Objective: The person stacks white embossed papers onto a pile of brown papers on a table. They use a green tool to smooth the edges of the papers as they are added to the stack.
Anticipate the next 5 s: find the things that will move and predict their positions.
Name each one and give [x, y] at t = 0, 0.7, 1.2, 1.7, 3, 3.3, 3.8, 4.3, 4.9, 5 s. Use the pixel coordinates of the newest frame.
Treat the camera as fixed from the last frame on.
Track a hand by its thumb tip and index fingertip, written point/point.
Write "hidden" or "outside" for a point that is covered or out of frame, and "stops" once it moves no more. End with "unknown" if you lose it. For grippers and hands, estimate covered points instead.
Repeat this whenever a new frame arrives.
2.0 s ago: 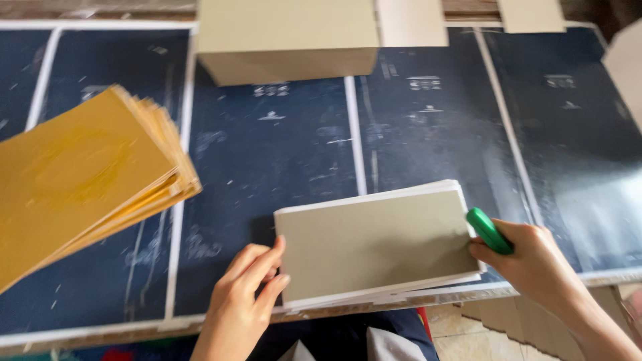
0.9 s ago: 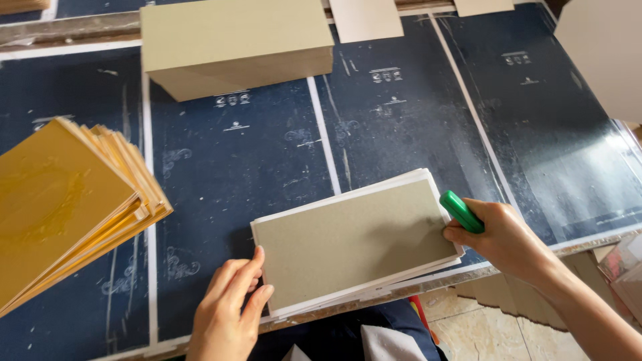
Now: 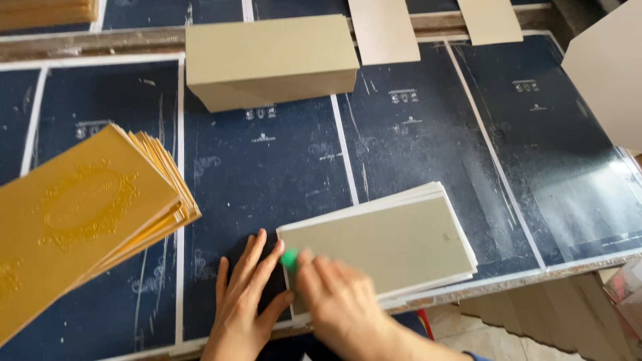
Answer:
green smoothing tool: [292, 261] [408, 221] [516, 126] [489, 44] [472, 241] [344, 65] [380, 63] [384, 88] [386, 90] [390, 79]
grey-brown cardboard sheet: hidden hidden hidden hidden hidden [270, 55] [264, 46] [287, 57] [290, 64] [286, 67]
white embossed paper: [490, 18] [490, 18] [490, 18] outside [374, 268] stops
left hand: [291, 297]/[283, 248] [288, 305]/[289, 250] [323, 251]/[321, 221] [249, 260]/[248, 244] [267, 279]/[258, 246] [265, 283]/[255, 252] [258, 281]/[261, 256] [259, 281]/[264, 258] [265, 276]/[271, 255] [261, 276]/[268, 255]
right hand: [323, 279]/[316, 249] [412, 247]/[417, 228] [497, 135]/[523, 134] [480, 37]/[481, 36] [454, 241]/[448, 211] [345, 97]/[342, 47] [367, 66]/[366, 60] [376, 86]/[374, 84] [358, 107]/[369, 86] [375, 85]/[379, 75]

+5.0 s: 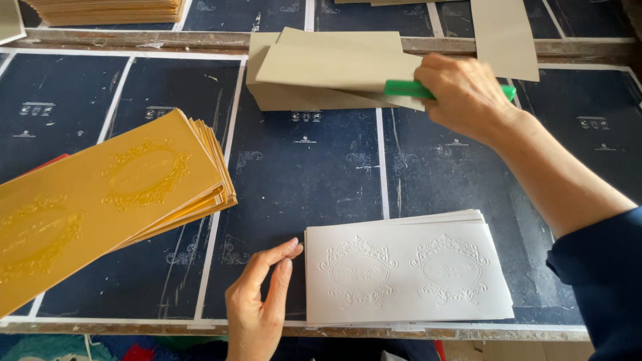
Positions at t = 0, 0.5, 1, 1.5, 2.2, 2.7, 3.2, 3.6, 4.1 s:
green smoothing tool: [441, 90] [539, 284] [541, 273] [540, 273] [521, 259] [515, 257] [382, 256] [479, 224] [481, 210]
grey-brown cardboard sheet: [339, 68] [387, 217] [400, 266] [408, 268] [398, 265] [392, 267] [396, 259] stops
left hand: [285, 262]/[295, 243] [287, 239]/[292, 211] [313, 282]/[305, 251] [310, 279]/[314, 250] [304, 281]/[308, 255] [304, 283]/[309, 255] [309, 281]/[310, 244] [312, 284]/[295, 229] [312, 282]/[297, 228]
right hand: [425, 95]/[430, 85] [484, 264]/[492, 249] [512, 285]/[510, 276] [513, 283]/[510, 270] [500, 277]/[499, 267] [492, 274]/[490, 268] [411, 283]/[394, 245] [462, 236]/[472, 222] [467, 222]/[477, 209]

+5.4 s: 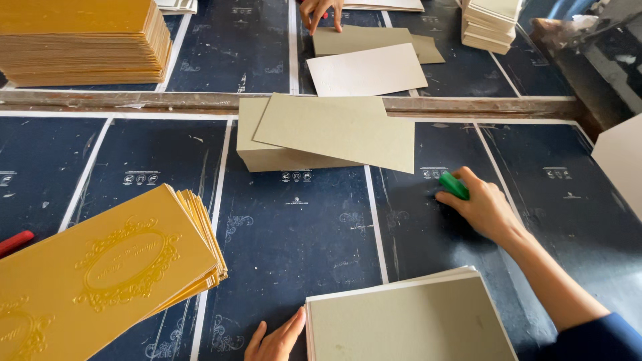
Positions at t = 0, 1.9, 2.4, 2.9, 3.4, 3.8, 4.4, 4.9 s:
green smoothing tool: [454, 186] [528, 130] outside [449, 202] [535, 295] [538, 323] stops
grey-brown cardboard sheet: [336, 131] [336, 131] [336, 131] [336, 135] [383, 272] [409, 328] stops
white embossed paper: hidden [435, 48] [404, 335] [416, 360] [416, 360] hidden hidden hidden
left hand: [315, 352]/[302, 310] [303, 350]/[295, 322] [298, 360]/[295, 319] [301, 360]/[297, 320] [270, 349]/[270, 293] outside/[306, 322] [313, 360]/[318, 329] [308, 357]/[314, 329]
right hand: [439, 196]/[460, 189] [498, 126]/[514, 117] outside [411, 170]/[427, 189] [500, 279]/[496, 253] [513, 338]/[521, 338] [512, 338]/[512, 329] [511, 332]/[509, 316]

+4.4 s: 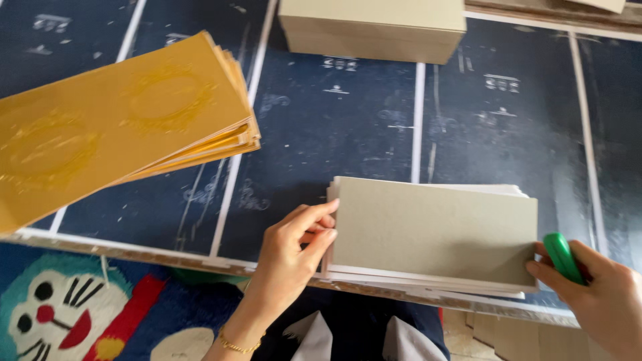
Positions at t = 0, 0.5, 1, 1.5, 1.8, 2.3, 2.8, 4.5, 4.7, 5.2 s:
green smoothing tool: [564, 259] [566, 258] [552, 257] [563, 209] [412, 201] [401, 190] [388, 198] hidden [497, 311] [456, 64]
left hand: [330, 230]/[340, 205] [326, 227]/[336, 205] [330, 229]/[343, 210] [334, 249]/[334, 207] [331, 251]/[334, 210] [332, 247]/[337, 209] [330, 246]/[328, 195] [315, 227]/[327, 195] [319, 232]/[329, 197] [325, 232]/[332, 197]
right hand: [537, 266]/[539, 260] [537, 262]/[539, 249] [525, 266]/[535, 273] [552, 228]/[564, 192] [422, 234]/[427, 198] [407, 219]/[416, 186] [390, 222]/[400, 191] unknown

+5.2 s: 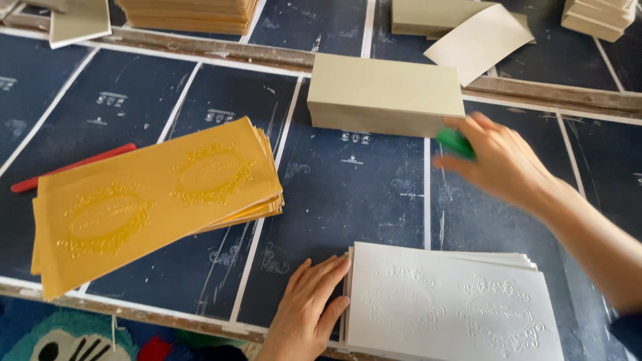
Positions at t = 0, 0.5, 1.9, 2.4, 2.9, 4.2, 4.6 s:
green smoothing tool: [456, 142] [433, 94] [601, 338] [595, 342] [596, 340] [514, 270] [426, 264]
grey-brown cardboard sheet: [386, 84] [377, 82] [460, 305] [453, 308] [449, 308] [454, 309] [454, 309]
left hand: [345, 295]/[349, 259] [340, 299]/[348, 266] [353, 297]/[346, 265] [354, 302]/[360, 271] [352, 301]/[357, 269] [344, 306]/[345, 257] [342, 304]/[347, 257]
right hand: [437, 165]/[447, 130] [429, 115]/[443, 106] [560, 341]/[560, 330] [557, 344]/[555, 325] [558, 341]/[557, 324] [495, 288]/[503, 263] [434, 298]/[438, 266]

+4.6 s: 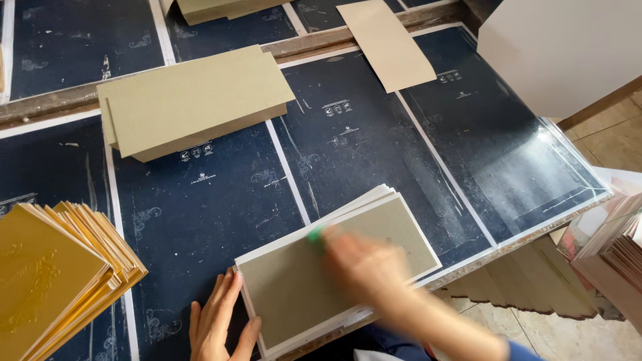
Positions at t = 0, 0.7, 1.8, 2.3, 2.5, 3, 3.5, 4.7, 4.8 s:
green smoothing tool: [318, 237] [385, 127] [457, 256] [377, 217] [318, 108] [401, 200] [457, 223] [450, 226] [447, 231]
grey-brown cardboard sheet: [199, 100] [199, 100] [199, 100] [199, 100] [199, 100] [275, 208] [335, 267] [343, 265] [342, 270]
white embossed paper: [386, 45] [386, 45] [331, 276] [330, 276] [330, 276] [330, 276] hidden hidden hidden
left hand: [257, 319]/[241, 274] [262, 321]/[238, 278] [234, 318]/[245, 306] [242, 320]/[224, 277] [246, 321]/[225, 274] [164, 323]/[179, 278] [260, 329]/[232, 295] [249, 324]/[244, 289] [251, 324]/[248, 290]
right hand: [338, 261]/[327, 233] [392, 136]/[390, 121] [398, 287]/[400, 278] [358, 229]/[360, 206] [286, 130]/[279, 89] [351, 185]/[356, 185] [435, 241]/[434, 235] [436, 241]/[442, 239] [434, 248]/[444, 245]

